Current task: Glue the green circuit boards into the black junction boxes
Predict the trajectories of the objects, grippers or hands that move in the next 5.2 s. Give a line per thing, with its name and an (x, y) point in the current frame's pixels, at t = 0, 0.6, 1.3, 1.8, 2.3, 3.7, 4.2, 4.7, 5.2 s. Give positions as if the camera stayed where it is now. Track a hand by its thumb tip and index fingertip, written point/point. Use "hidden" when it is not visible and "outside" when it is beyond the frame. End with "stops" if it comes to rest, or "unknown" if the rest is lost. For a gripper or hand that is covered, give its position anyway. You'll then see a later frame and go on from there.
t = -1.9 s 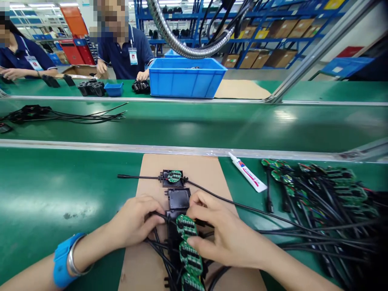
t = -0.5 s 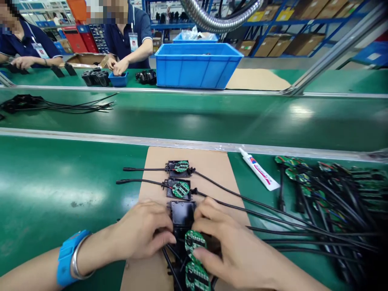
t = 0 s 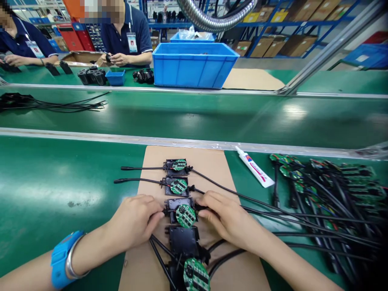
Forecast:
white glue tube: (256, 169) (256, 169) (256, 169) (256, 169) (256, 169) (197, 138) (186, 149) (189, 153) (200, 151)
round green circuit board with cables: (196, 275) (195, 286) (185, 252) (177, 239) (181, 207) stops
round green circuit board with cables: hidden outside outside outside outside (181, 234) stops
left hand: (159, 211)/(158, 215) (166, 257)/(168, 257) (152, 241)/(154, 242) (147, 243)/(156, 237) (134, 278)/(147, 276) (174, 126)/(182, 136) (186, 197)/(187, 175) stops
right hand: (202, 210)/(198, 207) outside/(207, 287) (206, 262)/(203, 245) (210, 264)/(203, 257) (221, 280)/outside (201, 115)/(190, 113) (170, 116)/(169, 131) (169, 119)/(169, 136) (179, 117)/(177, 133)

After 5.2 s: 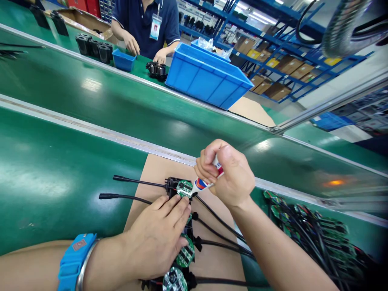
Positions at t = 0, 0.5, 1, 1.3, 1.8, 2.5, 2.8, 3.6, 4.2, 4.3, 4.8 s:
white glue tube: (210, 177) (202, 171) (200, 203) (198, 204) (209, 205) (205, 245) (201, 252) (211, 250) outside outside outside
left hand: (190, 240)/(192, 207) (189, 240)/(192, 208) (182, 273)/(185, 234) (181, 275)/(183, 235) (180, 279)/(182, 237) outside/(186, 283) outside/(185, 283) outside/(184, 285) outside outside outside
right hand: (224, 145)/(209, 163) (217, 142)/(204, 159) (224, 171)/(207, 192) (214, 173)/(202, 196) (233, 176)/(216, 199) (244, 221)/(222, 247) (224, 225)/(208, 250) (243, 230)/(221, 254) unknown

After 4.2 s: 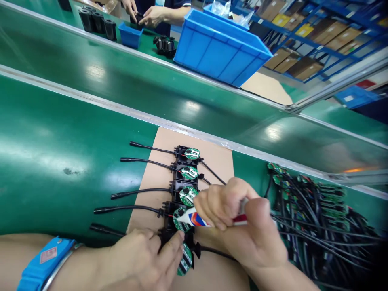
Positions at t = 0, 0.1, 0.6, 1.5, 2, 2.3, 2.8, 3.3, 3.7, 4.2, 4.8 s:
white glue tube: (213, 218) (207, 214) (222, 230) (223, 266) (221, 280) (229, 275) (217, 274) (201, 272) (228, 175) (253, 168) (253, 168)
round green circuit board with cables: (184, 259) (184, 259) (184, 259) (184, 259) (184, 259) (184, 259) (184, 259) (184, 259) (184, 259) (184, 259) (180, 249)
left hand: (162, 268)/(184, 251) (161, 268)/(183, 250) (162, 269)/(182, 246) outside outside outside/(177, 290) outside outside (277, 231)/(243, 196) (148, 249)/(155, 243) (157, 254)/(161, 251)
right hand: (271, 199)/(236, 220) (251, 197)/(222, 217) (270, 216)/(239, 236) outside outside outside outside unknown

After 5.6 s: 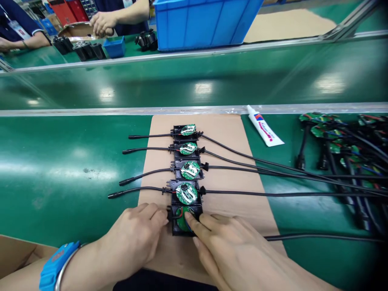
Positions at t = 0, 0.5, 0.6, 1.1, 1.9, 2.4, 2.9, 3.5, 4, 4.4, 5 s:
round green circuit board with cables: (187, 192) (187, 192) (187, 192) (187, 192) (187, 192) (187, 192) (187, 192) (187, 192) (194, 200) (186, 191) (185, 192)
black junction box: (186, 221) (186, 221) (186, 221) (186, 221) (186, 221) (189, 222) (191, 221) (191, 230) stops
left hand: (159, 221)/(166, 226) (161, 233)/(170, 219) (161, 232)/(170, 221) (163, 230)/(171, 219) (165, 228)/(177, 218) (180, 240)/(189, 235) (184, 249)/(200, 223) (180, 241)/(199, 222) (160, 192)/(168, 195) (165, 187)/(173, 187) (162, 197)/(169, 187)
right hand: (201, 242)/(185, 218) (203, 241)/(190, 226) (203, 240)/(190, 225) (202, 240)/(188, 220) (203, 238)/(188, 222) (214, 238)/(212, 248) (218, 228)/(213, 232) (217, 222)/(207, 222) (235, 220)/(223, 221) (207, 204)/(197, 204) (199, 209)/(186, 197)

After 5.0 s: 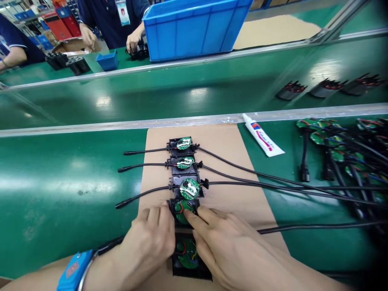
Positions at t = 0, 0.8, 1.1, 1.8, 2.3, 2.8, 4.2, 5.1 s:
round green circuit board with cables: (190, 188) (190, 188) (190, 188) (190, 188) (193, 182) (186, 182) (184, 182) (187, 189)
round green circuit board with cables: (184, 212) (189, 213) (188, 210) (187, 215) (183, 222) stops
black junction box: (184, 213) (189, 213) (190, 214) (189, 221) (184, 223) stops
left hand: (160, 222)/(168, 208) (177, 228)/(183, 230) (178, 236)/(199, 216) (176, 236)/(198, 218) (160, 188)/(168, 189) (161, 188)/(169, 189) (168, 184)/(167, 186) (179, 199)/(182, 201)
right hand: (200, 234)/(186, 218) (212, 219)/(210, 228) (214, 218)/(210, 227) (212, 214)/(206, 220) (223, 198)/(218, 199) (205, 188)/(201, 190) (196, 194)/(191, 194) (203, 190)/(203, 199)

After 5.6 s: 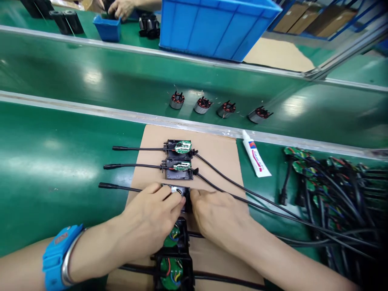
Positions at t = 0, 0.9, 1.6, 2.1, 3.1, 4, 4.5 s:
round green circuit board with cables: (182, 167) (180, 169) (177, 169) (174, 177) (178, 179) (178, 178) (181, 177)
round green circuit board with cables: (179, 196) (174, 207) stops
black junction box: (179, 169) (179, 169) (179, 169) (174, 179) (177, 179) stops
black junction box: (178, 199) (175, 208) stops
left hand: (166, 219)/(183, 201) (156, 170)/(157, 166) (160, 168)/(157, 171) (158, 172)/(160, 178) (163, 189)/(174, 179) (170, 191)/(182, 186) (173, 193)/(183, 189)
right hand: (204, 205)/(199, 209) (202, 177)/(201, 170) (193, 171)/(186, 174) (188, 186)/(175, 182) (201, 192)/(195, 187) (198, 182)/(194, 187) (198, 181)/(191, 185)

